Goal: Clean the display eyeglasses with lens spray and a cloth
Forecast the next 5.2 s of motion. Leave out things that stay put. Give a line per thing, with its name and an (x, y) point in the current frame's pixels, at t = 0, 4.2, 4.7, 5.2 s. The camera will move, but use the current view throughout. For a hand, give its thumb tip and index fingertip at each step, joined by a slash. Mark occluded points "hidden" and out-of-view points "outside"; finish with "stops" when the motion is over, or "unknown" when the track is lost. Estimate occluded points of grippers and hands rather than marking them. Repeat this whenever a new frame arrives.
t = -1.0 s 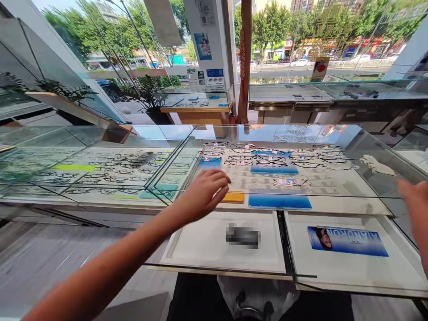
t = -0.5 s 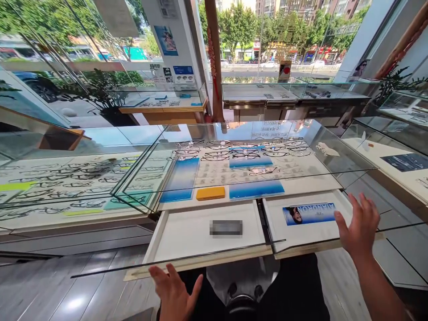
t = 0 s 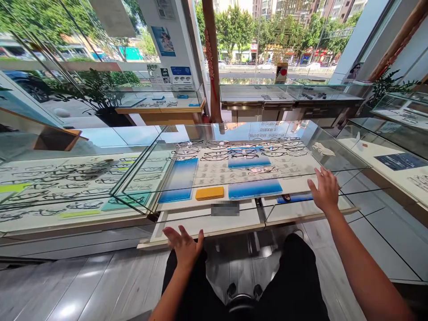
right hand: (310, 180)/(314, 169) (299, 179)/(297, 172) (304, 157)/(302, 157) (299, 155)/(299, 160)

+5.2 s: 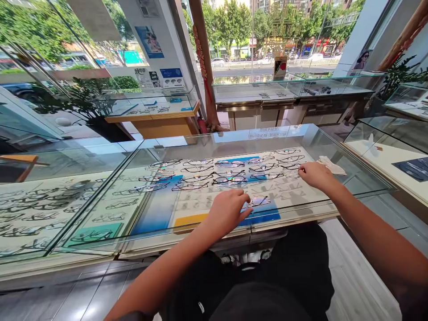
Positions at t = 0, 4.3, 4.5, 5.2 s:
clear-framed eyeglasses: (254, 202) (283, 127) (305, 122) (223, 109)
small white spray bottle: hidden (419, 108) (333, 102) (209, 96)
left hand: (250, 210)/(247, 207) (284, 126)/(280, 131) (310, 128)/(302, 130) (231, 110)/(223, 113)
right hand: (302, 172)/(302, 178) (401, 122)/(392, 120) (331, 119)/(331, 115) (266, 83)/(262, 98)

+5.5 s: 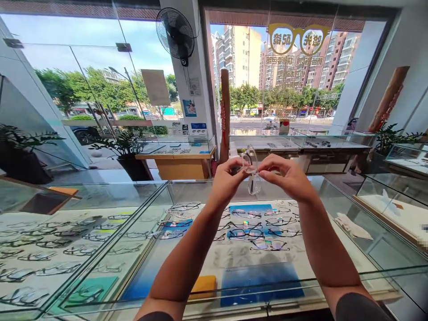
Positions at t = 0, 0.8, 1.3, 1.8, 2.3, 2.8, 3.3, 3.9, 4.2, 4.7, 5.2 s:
clear-framed eyeglasses: (252, 169) (259, 173) (266, 168) (277, 154) (281, 167) (258, 173) (250, 175) (259, 165) (262, 165) (287, 175) (285, 181)
small white spray bottle: (233, 157) (231, 157) (212, 153) (251, 165) (243, 165) (233, 170) (238, 174) (243, 179) (245, 180) (243, 184) (242, 193)
left hand: (256, 169)/(251, 170) (246, 167)/(243, 167) (229, 164)/(232, 154) (265, 179)/(266, 177) (248, 160)/(244, 161) (223, 151)/(233, 177) (242, 161)/(239, 182) (254, 169)/(245, 188) (253, 169)/(247, 186) (245, 188)/(245, 185) (242, 199)/(241, 192)
right hand: (259, 175)/(258, 175) (263, 179)/(267, 181) (267, 166)/(269, 168) (282, 149)/(278, 151) (285, 150)/(284, 153) (256, 170)/(261, 172) (248, 175)/(254, 179) (257, 164)/(261, 168) (262, 162)/(265, 166) (288, 174)/(289, 176) (286, 182)/(288, 184)

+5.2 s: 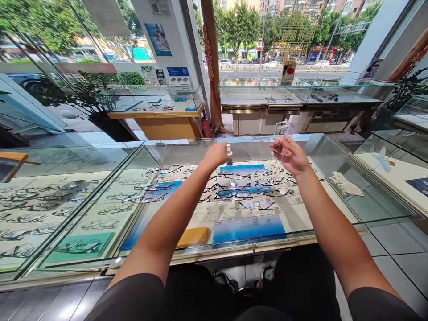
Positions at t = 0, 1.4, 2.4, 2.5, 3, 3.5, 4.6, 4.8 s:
clear-framed eyeglasses: (280, 139) (349, 91) (246, 105) (247, 108) (241, 111) (243, 108) (251, 119) (249, 109)
small white spray bottle: (229, 154) hidden (220, 154) stops
beige cleaning cloth: (346, 185) (317, 139) (211, 135) (211, 135) (208, 130) (225, 122) (234, 118) (234, 108)
left hand: (230, 160)/(229, 153) (295, 120)/(295, 130) (230, 114)/(224, 129) (229, 109)/(221, 126) (230, 108)/(220, 125) (232, 97)/(232, 114) (258, 126)/(252, 124) (254, 110)/(248, 113)
right hand: (281, 141)/(282, 144) (351, 83)/(357, 90) (243, 107)/(251, 114) (242, 107)/(250, 113) (238, 107)/(243, 115) (238, 104)/(245, 113) (249, 96)/(253, 105) (255, 94)/(269, 119)

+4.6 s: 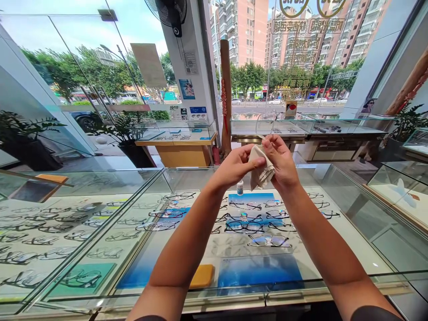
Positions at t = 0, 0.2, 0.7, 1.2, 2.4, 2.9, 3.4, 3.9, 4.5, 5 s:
clear-framed eyeglasses: (265, 156) (264, 148) (254, 147) (253, 146) (268, 155) (267, 154) (262, 150) (260, 160) (257, 159) (258, 165)
beige cleaning cloth: (259, 167) (258, 159) (253, 152) (251, 153) (264, 159) (262, 159) (261, 160) (245, 154) (248, 152) (248, 157)
left hand: (271, 163)/(265, 159) (268, 150)/(262, 150) (259, 139)/(254, 146) (256, 138)/(253, 143) (269, 154)/(270, 150) (272, 156)/(269, 150) (253, 141)/(264, 148) (238, 130)/(249, 141) (252, 142)/(250, 137) (254, 141)/(252, 147)
right hand: (264, 140)/(266, 144) (269, 139)/(280, 156) (230, 235)/(264, 213) (241, 173)/(265, 177) (271, 136)/(265, 138) (270, 136)/(263, 138) (268, 139)/(261, 142) (254, 160)/(254, 163) (253, 156)/(253, 160) (254, 161)/(251, 164)

